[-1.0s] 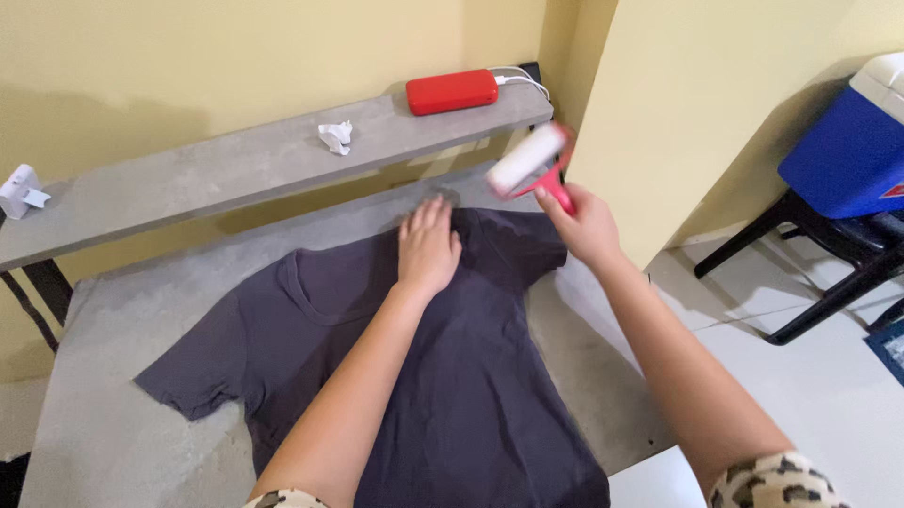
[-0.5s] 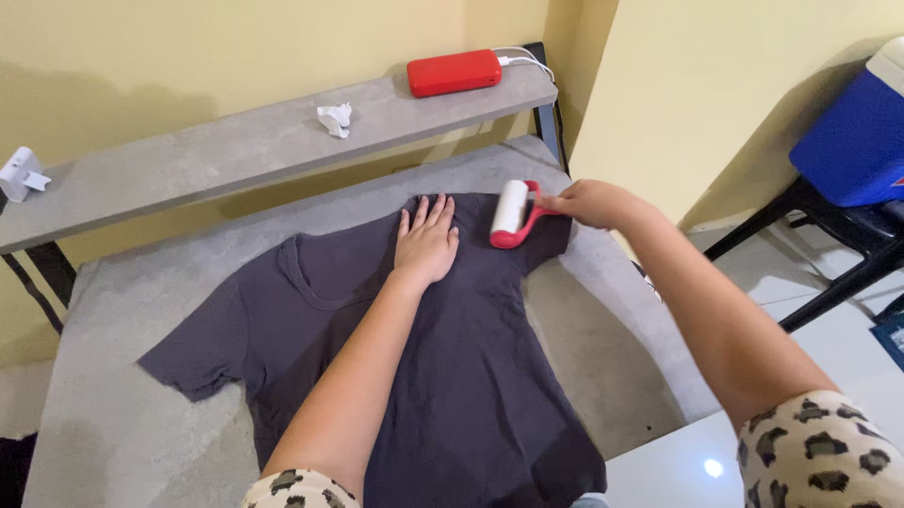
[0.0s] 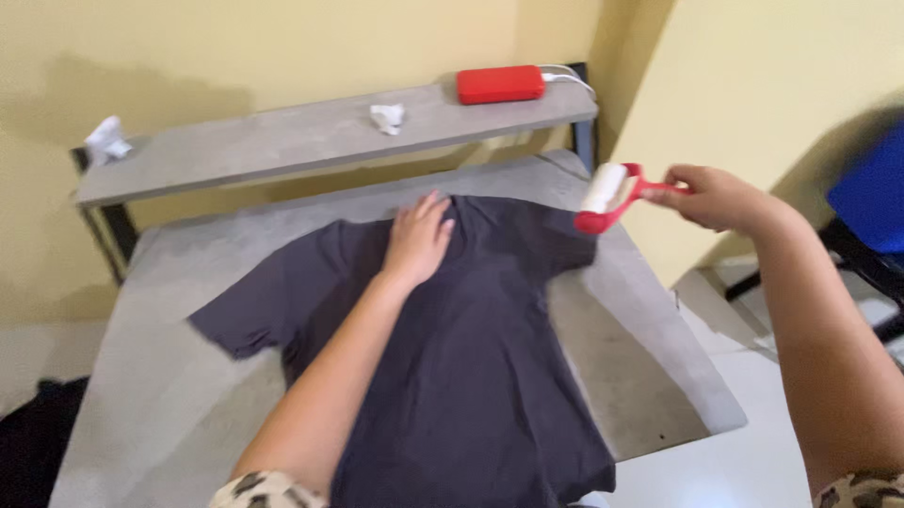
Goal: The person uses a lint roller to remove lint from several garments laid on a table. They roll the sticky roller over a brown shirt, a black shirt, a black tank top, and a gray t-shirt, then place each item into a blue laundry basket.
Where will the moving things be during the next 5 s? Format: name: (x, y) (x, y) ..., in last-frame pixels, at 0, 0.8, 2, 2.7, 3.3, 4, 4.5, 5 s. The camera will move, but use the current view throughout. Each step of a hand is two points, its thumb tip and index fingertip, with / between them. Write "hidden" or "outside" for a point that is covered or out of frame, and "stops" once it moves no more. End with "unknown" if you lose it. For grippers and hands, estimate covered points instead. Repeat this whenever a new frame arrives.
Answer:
red lint roller: (612, 195) (274, 271) (383, 222) (344, 328) (427, 285) (558, 281) (494, 277) (479, 236)
dark gray t-shirt: (445, 350) (445, 350) (445, 350) (445, 350) (445, 350) (445, 350) (436, 350) (422, 323)
left hand: (450, 224)/(444, 201) (250, 328)/(228, 301) (241, 326)/(220, 300) (288, 340)/(278, 307) (349, 323)/(328, 286) (370, 329)/(346, 290) (373, 335)/(346, 295) (364, 301)/(340, 270)
right hand: (645, 197)/(668, 203) (281, 245)/(315, 244) (385, 198)/(423, 213) (350, 314)/(393, 313) (443, 267)/(482, 279) (570, 266)/(602, 273) (516, 302)/(529, 293) (503, 262)/(512, 252)

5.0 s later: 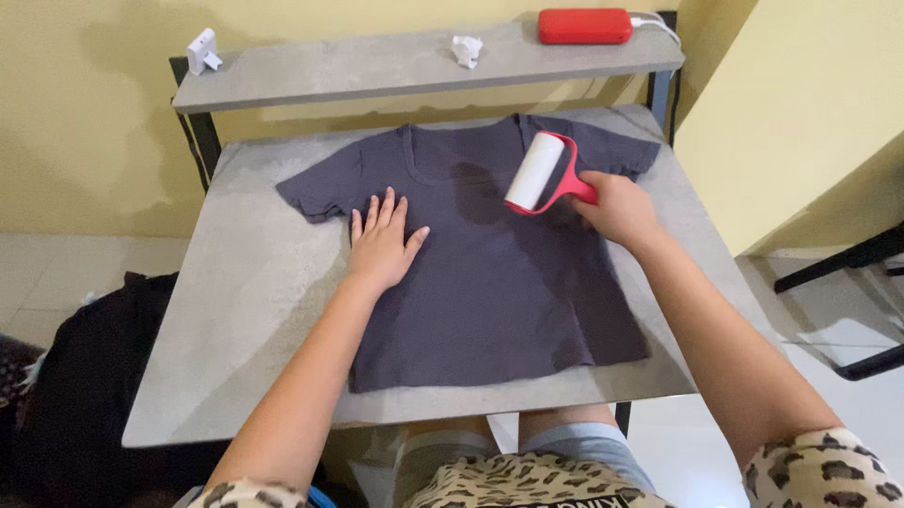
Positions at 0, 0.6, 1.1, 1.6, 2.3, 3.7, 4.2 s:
red lint roller: (547, 175) (429, 268) (607, 252) (504, 303) (627, 318) (784, 54) (657, 47)
dark gray t-shirt: (483, 254) (477, 254) (477, 254) (477, 254) (477, 254) (527, 258) (501, 276)
left hand: (424, 229)/(402, 197) (386, 269)/(373, 236) (383, 270)/(370, 236) (414, 303)/(400, 267) (411, 319)/(399, 278) (317, 195)/(329, 163) (373, 124)/(354, 117)
right hand: (570, 203)/(579, 196) (443, 252)/(473, 263) (626, 236)/(654, 244) (531, 285)/(536, 285) (645, 304)/(676, 316) (769, 150)/(767, 128) (641, 98)/(652, 89)

